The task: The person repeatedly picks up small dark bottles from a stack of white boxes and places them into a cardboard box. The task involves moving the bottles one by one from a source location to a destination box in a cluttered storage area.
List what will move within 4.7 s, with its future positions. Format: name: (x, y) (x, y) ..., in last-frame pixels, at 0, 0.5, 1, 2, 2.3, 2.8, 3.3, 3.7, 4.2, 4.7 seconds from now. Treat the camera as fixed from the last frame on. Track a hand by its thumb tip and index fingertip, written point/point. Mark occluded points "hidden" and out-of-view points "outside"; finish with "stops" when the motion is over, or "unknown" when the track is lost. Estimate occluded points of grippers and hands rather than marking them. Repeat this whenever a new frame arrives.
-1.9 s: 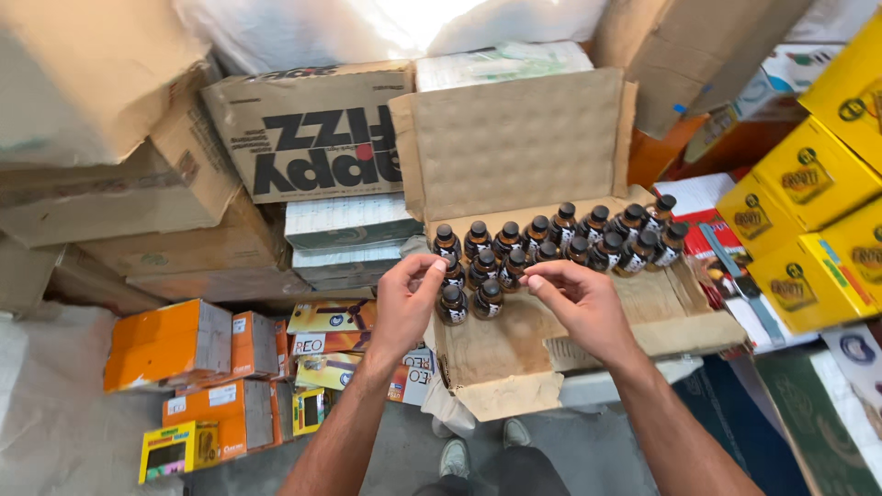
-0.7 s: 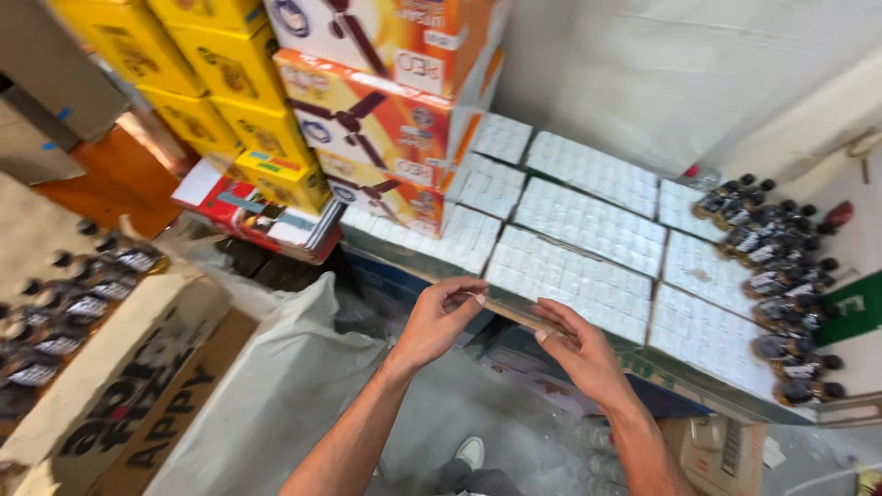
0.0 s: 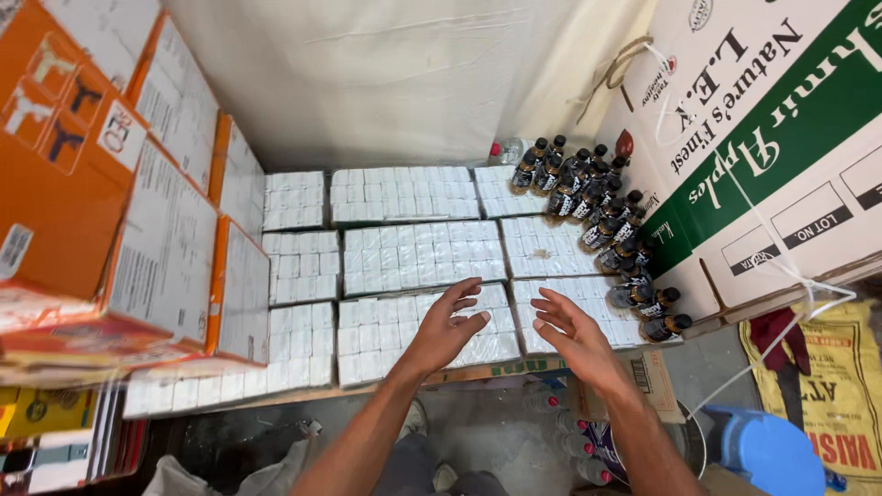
small dark Appy Fizz bottle: (561, 203) (561, 203) (565, 198) (540, 214) (498, 227) (365, 381) outside outside outside outside
left hand: (486, 318)/(479, 280) (541, 266)/(534, 244) (558, 226)/(549, 210) (532, 210)/(528, 203) (488, 241)/(486, 232) (359, 415)/(352, 390) outside outside outside outside
right hand: (538, 323)/(541, 287) (556, 274)/(554, 252) (566, 202)/(560, 184) (552, 181)/(554, 175) (516, 219)/(503, 183) (382, 415)/(334, 341) outside outside outside outside

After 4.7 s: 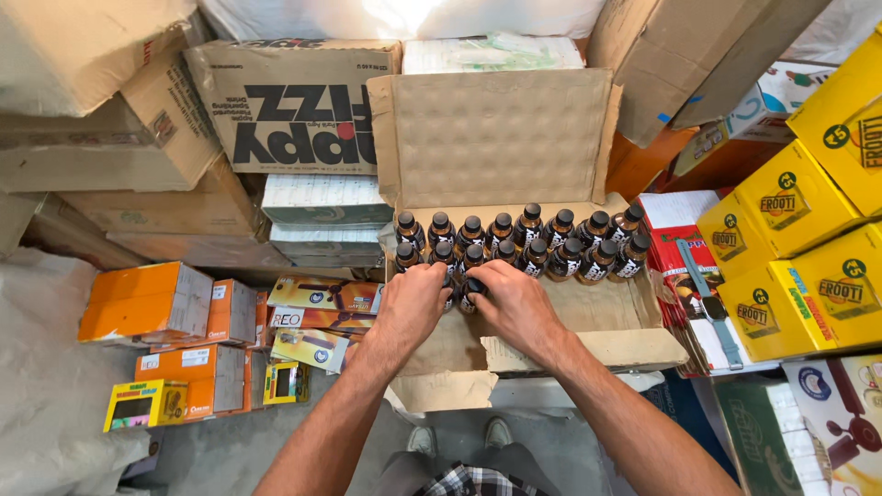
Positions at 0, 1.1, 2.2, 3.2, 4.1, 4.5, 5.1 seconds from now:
left hand: (445, 293)/(441, 281) (526, 327)/(544, 277) outside outside outside outside outside
right hand: (474, 295)/(468, 273) (649, 377)/(674, 339) outside outside outside outside outside

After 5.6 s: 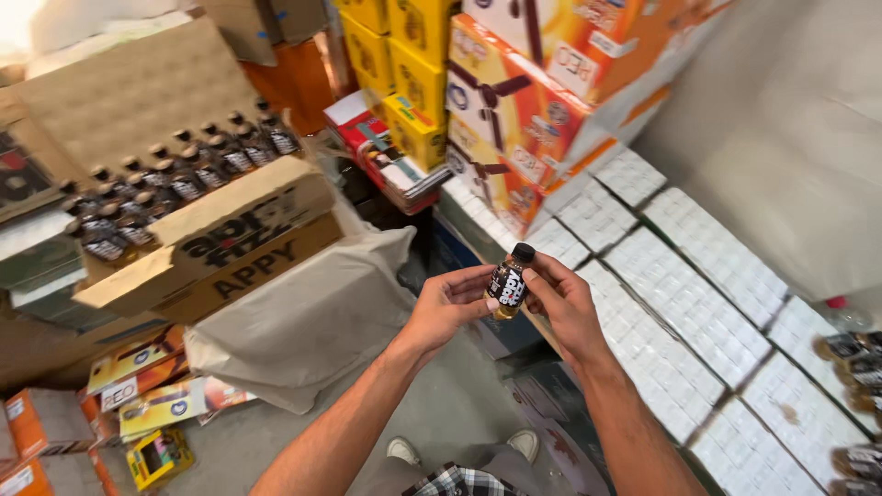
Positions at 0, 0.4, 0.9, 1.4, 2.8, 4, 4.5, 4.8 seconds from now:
small dark Appy Fizz bottle: (509, 282) (332, 268) (180, 221) (159, 180) (164, 194) stops
left hand: (504, 304)/(497, 266) (320, 297)/(303, 258) (165, 240)/(143, 213) (116, 190)/(114, 180) (120, 199)/(104, 188) (106, 178)/(113, 179) (71, 166)/(89, 160) (53, 144)/(69, 125)
right hand: (525, 272)/(519, 251) (302, 249)/(298, 223) (120, 201)/(120, 180) (126, 167)/(113, 144) (129, 175)/(134, 167) (73, 160)/(112, 172) (52, 147)/(91, 165) (45, 128)/(53, 127)

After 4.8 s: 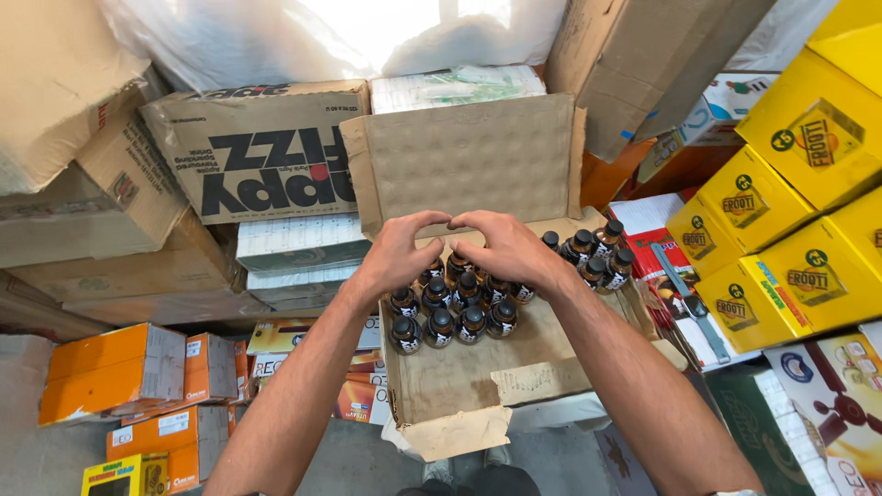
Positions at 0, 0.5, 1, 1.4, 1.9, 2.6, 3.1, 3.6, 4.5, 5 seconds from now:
left hand: (439, 244)/(451, 219) (641, 339)/(659, 317) outside outside outside outside outside outside outside outside
right hand: (458, 242)/(449, 228) (673, 354)/(661, 322) outside outside outside outside outside outside outside outside

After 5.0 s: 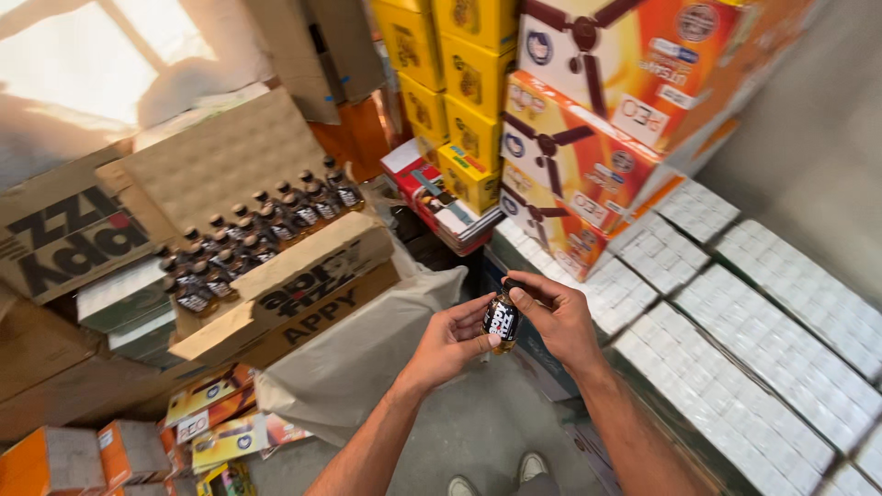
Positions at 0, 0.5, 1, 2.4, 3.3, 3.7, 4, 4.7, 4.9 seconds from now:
small dark Appy Fizz bottle: (502, 317) (340, 264) (268, 219) hidden hidden hidden hidden hidden hidden
left hand: (503, 341)/(496, 294) (342, 289)/(319, 249) (239, 235)/(244, 218) (257, 226)/(265, 205) (724, 412)/(754, 388) outside outside outside outside
right hand: (512, 288)/(509, 270) (322, 247)/(314, 223) (257, 210)/(241, 192) (307, 203)/(298, 194) (801, 457)/(827, 430) outside outside outside outside

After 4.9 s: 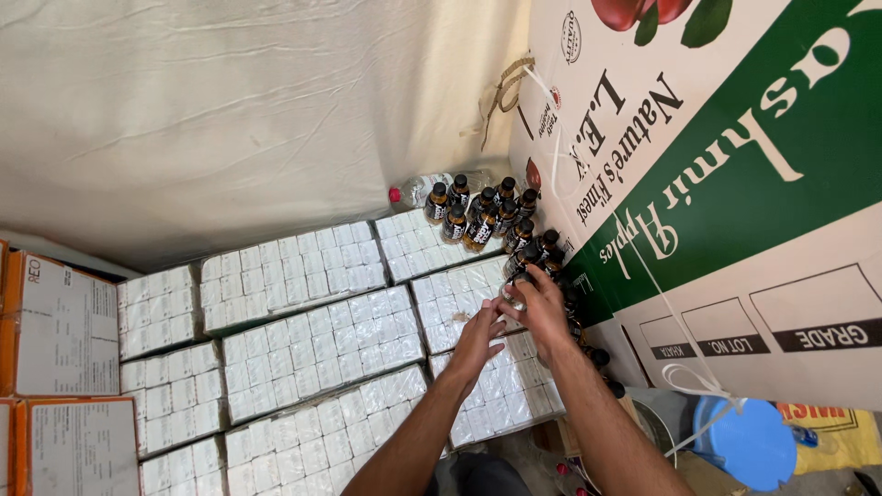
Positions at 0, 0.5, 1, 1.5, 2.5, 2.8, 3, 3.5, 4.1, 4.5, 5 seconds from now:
small dark Appy Fizz bottle: (514, 295) (488, 312) (416, 383) outside hidden outside outside outside outside outside hidden
left hand: (487, 297)/(500, 298) (448, 308)/(471, 299) (406, 426)/(420, 408) outside outside unknown
right hand: (520, 282)/(529, 269) (499, 299)/(504, 275) (403, 371)/(391, 361) outside unknown

